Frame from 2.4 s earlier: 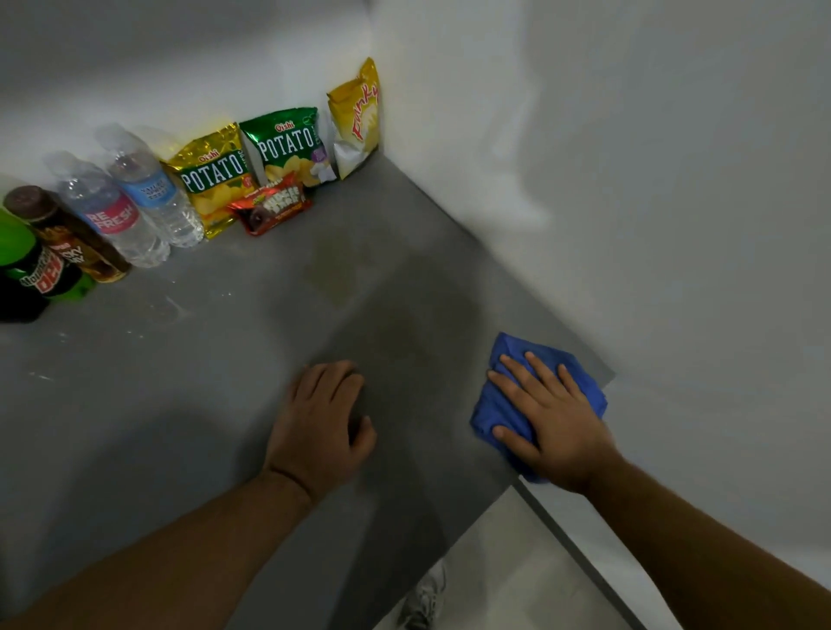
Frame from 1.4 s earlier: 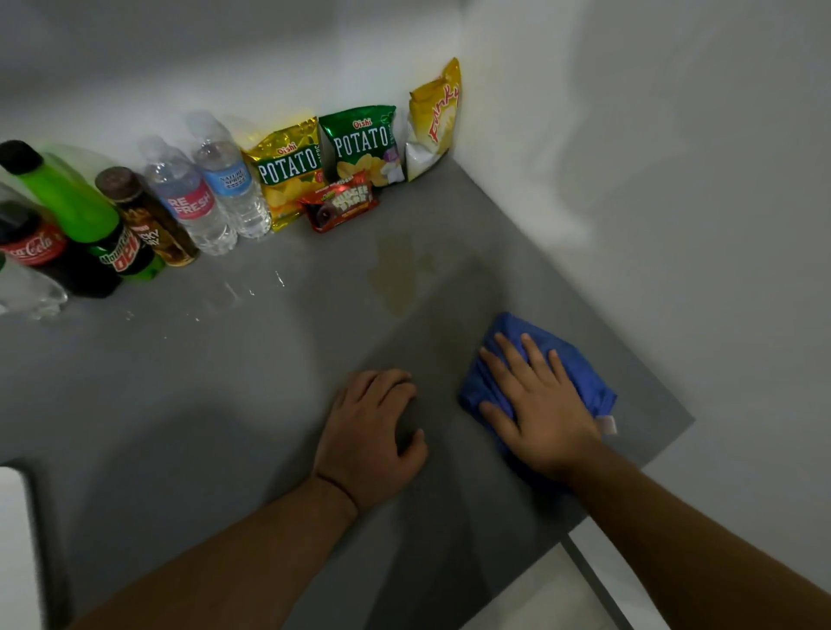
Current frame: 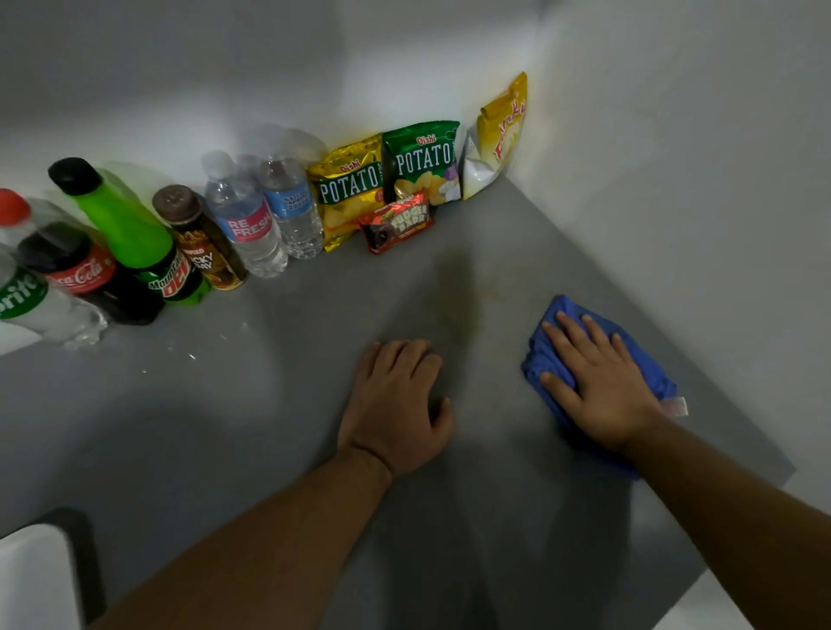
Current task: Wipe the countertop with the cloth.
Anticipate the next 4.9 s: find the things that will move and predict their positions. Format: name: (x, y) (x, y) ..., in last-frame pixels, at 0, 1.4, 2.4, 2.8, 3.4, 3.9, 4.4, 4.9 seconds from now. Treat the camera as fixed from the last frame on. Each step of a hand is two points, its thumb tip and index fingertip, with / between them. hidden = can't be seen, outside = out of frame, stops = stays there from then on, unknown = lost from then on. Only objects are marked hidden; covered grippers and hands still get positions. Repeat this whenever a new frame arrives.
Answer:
blue cloth: (595, 370) (479, 374) (487, 370) (487, 317) (479, 304) (480, 289) (498, 282) (521, 277)
left hand: (441, 403)/(431, 368) (387, 351)/(394, 339) (369, 330)/(372, 303) (368, 329)/(370, 303) (367, 327)/(368, 304) (368, 329)/(367, 302) (372, 328)/(370, 304) (441, 303)/(438, 274)
right hand: (546, 371)/(549, 323) (426, 381)/(425, 334) (435, 379)/(441, 330) (443, 313)/(445, 276) (438, 296)/(443, 263) (433, 280)/(443, 248) (454, 271)/(466, 241) (476, 270)/(484, 238)

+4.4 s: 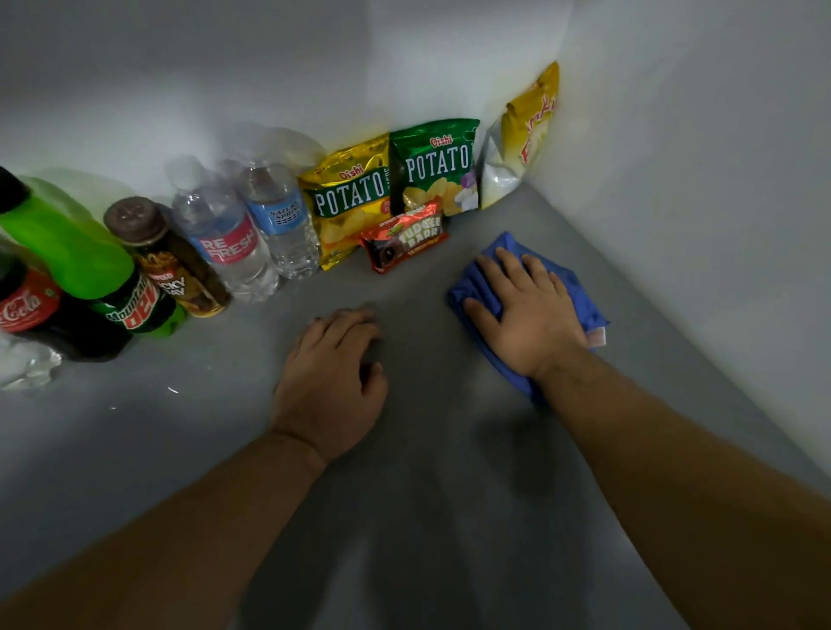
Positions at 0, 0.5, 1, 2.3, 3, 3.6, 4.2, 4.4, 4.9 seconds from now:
blue cloth: (525, 308) (551, 302) (564, 286) (635, 348) outside outside outside outside outside
left hand: (377, 366)/(375, 335) (458, 334)/(454, 298) (460, 336)/(451, 301) (466, 334)/(452, 309) (566, 553)/(547, 496) outside outside outside outside
right hand: (474, 295)/(486, 258) (499, 293)/(507, 255) (515, 274)/(517, 239) (582, 328)/(593, 289) (775, 530)/(766, 462) outside/(600, 594) outside outside outside/(83, 611)

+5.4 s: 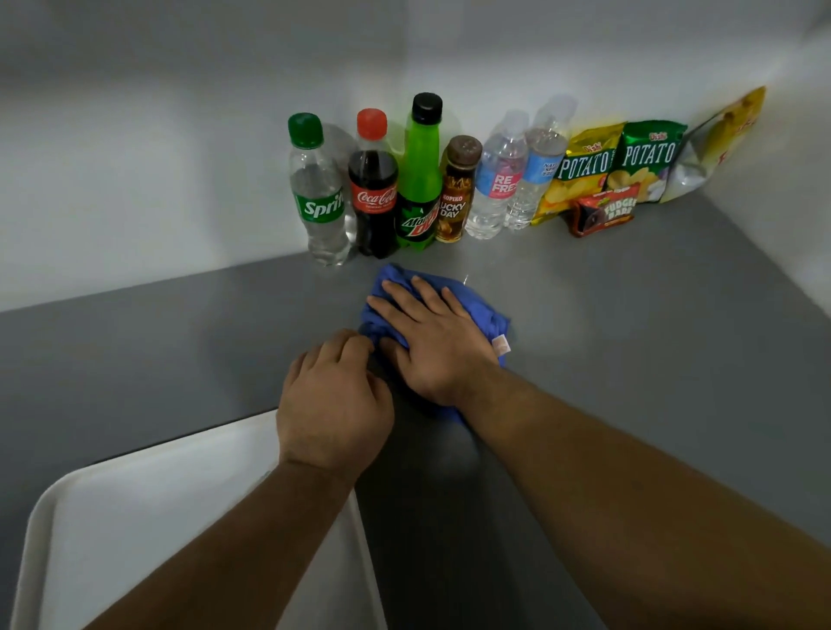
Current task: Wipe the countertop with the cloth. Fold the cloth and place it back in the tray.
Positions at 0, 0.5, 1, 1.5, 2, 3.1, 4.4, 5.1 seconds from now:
blue cloth: (435, 333) (555, 299) (685, 284) (710, 290) (542, 389) (601, 553) outside outside
left hand: (367, 375)/(365, 351) (478, 360)/(473, 329) (511, 346)/(505, 320) (510, 344)/(507, 315) (457, 381)/(459, 347) (432, 560)/(461, 510) outside outside
right hand: (383, 336)/(374, 293) (511, 287)/(511, 254) (641, 271)/(638, 242) (659, 268)/(673, 247) (486, 400)/(487, 347) (517, 555)/(532, 469) outside outside

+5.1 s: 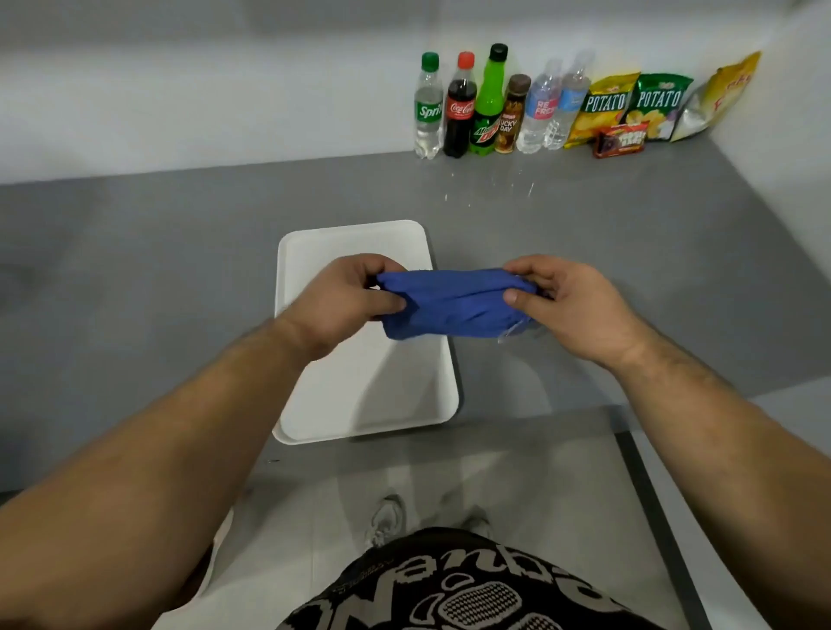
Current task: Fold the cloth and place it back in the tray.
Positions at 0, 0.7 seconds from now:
blue cloth: (456, 303) (394, 393)
left hand: (396, 308)/(406, 293) (344, 400)/(349, 391)
right hand: (510, 299)/(501, 275) (453, 399)/(437, 365)

